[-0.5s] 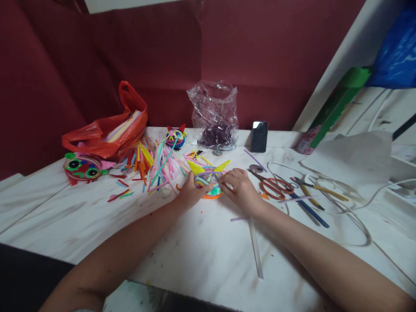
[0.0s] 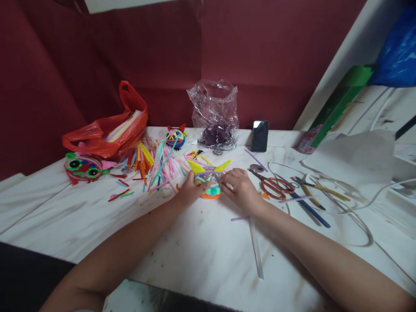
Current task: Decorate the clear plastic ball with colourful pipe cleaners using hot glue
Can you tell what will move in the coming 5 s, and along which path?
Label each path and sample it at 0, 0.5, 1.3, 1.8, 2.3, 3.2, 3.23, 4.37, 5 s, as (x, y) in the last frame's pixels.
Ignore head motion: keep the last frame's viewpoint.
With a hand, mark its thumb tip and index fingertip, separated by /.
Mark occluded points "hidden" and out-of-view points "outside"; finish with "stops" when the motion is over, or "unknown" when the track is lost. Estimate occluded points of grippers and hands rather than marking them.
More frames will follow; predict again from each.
plastic ball decorated with pipe cleaners and yellow ears: (210, 183) (209, 182) (210, 182) (210, 182) (210, 182) (209, 185) (208, 184) (201, 176) (201, 180)
left hand: (212, 182)/(203, 177) (195, 172)/(196, 173) (203, 175)/(195, 167) (210, 180)/(203, 169) (206, 177)/(203, 170) (209, 181)/(201, 174) (209, 182)/(201, 175) (198, 176)/(189, 170) (202, 180)/(191, 170)
right hand: (220, 183)/(219, 187) (221, 183)/(220, 186) (222, 182)/(220, 185) (223, 183)/(221, 185) (223, 183)/(221, 185) (223, 184)/(221, 186) (223, 184)/(220, 186) (238, 166)/(241, 173) (220, 186)/(226, 194)

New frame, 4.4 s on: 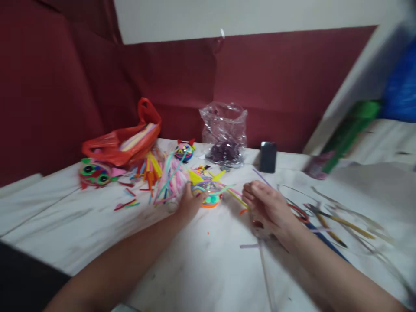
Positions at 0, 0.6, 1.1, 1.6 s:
right hand: (251, 187)/(253, 194) (232, 206)/(237, 215) (231, 203)/(236, 217) (220, 227)/(225, 238)

